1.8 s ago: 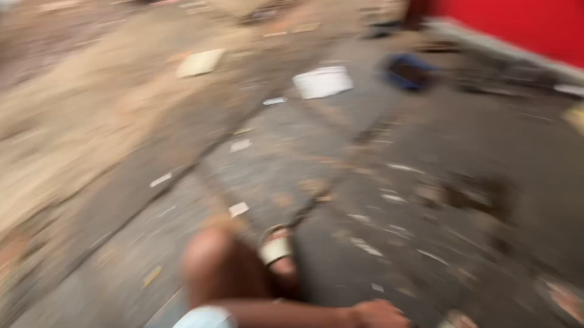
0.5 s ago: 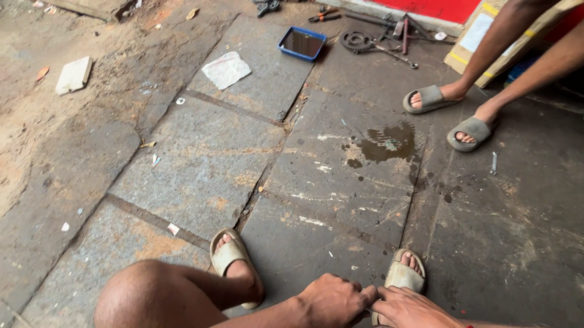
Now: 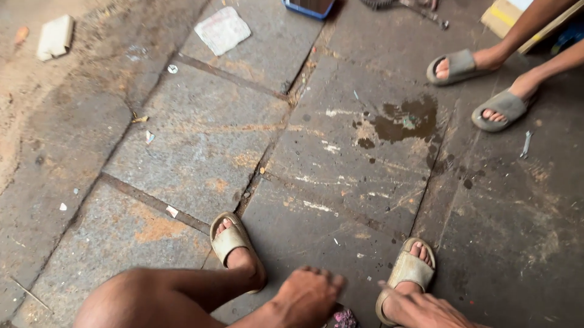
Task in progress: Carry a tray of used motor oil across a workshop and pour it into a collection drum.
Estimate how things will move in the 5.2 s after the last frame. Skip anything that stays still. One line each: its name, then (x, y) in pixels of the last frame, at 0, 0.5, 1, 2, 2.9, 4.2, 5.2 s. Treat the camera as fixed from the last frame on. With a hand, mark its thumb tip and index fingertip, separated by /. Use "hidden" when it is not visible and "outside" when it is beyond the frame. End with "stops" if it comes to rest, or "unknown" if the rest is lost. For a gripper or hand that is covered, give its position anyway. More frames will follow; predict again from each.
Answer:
blue rectangular plastic tray: (309, 5) (309, 5) (309, 5) (309, 5) (307, 8) outside hidden

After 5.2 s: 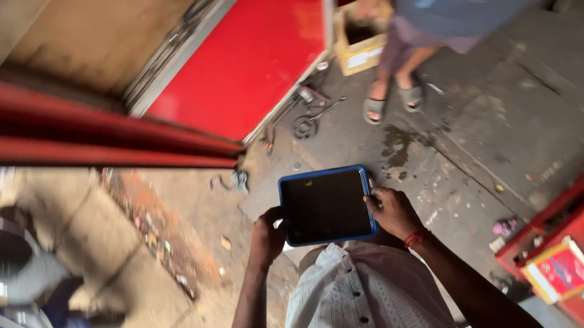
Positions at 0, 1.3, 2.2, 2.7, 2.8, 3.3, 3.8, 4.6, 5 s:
blue rectangular plastic tray: (327, 206) outside outside outside outside outside outside outside outside
left hand: (286, 220)/(287, 208) outside outside outside outside outside outside outside outside
right hand: (366, 197)/(371, 197) outside outside outside outside outside outside outside outside

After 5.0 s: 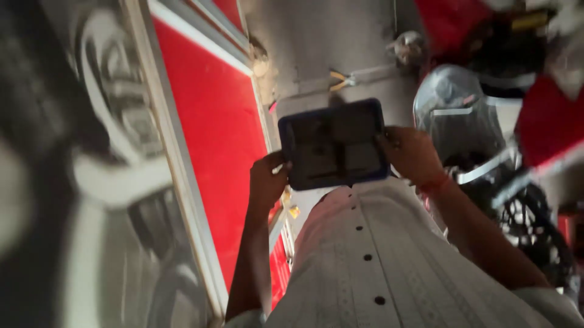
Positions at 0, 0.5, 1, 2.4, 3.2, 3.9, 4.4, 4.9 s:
blue rectangular plastic tray: (333, 145) outside outside outside outside outside outside hidden
left hand: (288, 163)/(287, 151) outside outside outside outside outside outside unknown
right hand: (379, 138)/(379, 136) outside outside outside outside outside unknown

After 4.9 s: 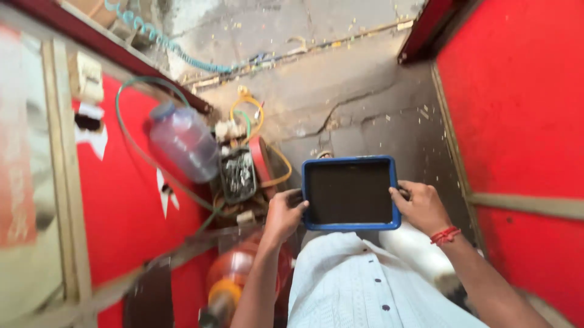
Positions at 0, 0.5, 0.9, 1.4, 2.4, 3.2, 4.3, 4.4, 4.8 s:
blue rectangular plastic tray: (350, 193) (330, 25) outside outside outside outside outside outside outside
left hand: (306, 202)/(302, 190) (288, 33)/(288, 28) outside outside outside outside outside outside outside
right hand: (390, 189)/(394, 182) (368, 19)/(375, 18) outside outside outside outside outside outside outside

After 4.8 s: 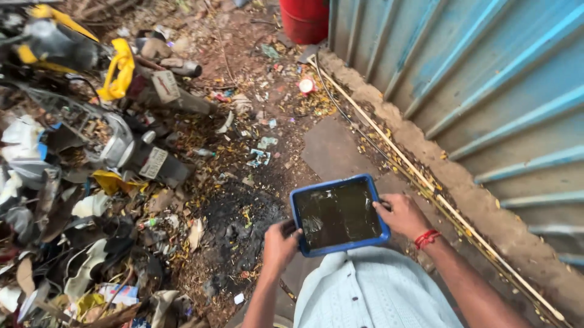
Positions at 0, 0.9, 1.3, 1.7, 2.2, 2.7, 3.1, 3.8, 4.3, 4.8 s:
blue rectangular plastic tray: (339, 215) (313, 134) (301, 78) (285, 56) (252, 15) outside outside outside outside outside
left hand: (300, 230)/(296, 219) (273, 135)/(272, 130) (265, 77)/(264, 74) (250, 46)/(251, 46) (221, 2)/(223, 1) outside outside outside outside outside
right hand: (375, 203)/(379, 199) (341, 119)/(347, 116) (326, 58)/(333, 57) (305, 41)/(313, 42) (269, 4)/(275, 7) outside outside outside outside outside

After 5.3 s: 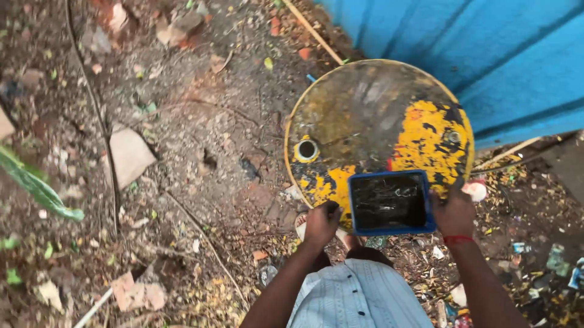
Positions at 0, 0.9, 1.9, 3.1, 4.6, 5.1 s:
left hand: (338, 210)/(336, 205) outside outside outside outside outside
right hand: (426, 192)/(443, 182) (301, 161)/(301, 154) (297, 165)/(298, 158) (299, 161)/(298, 154) (297, 161)/(294, 153) (298, 168)/(304, 153)

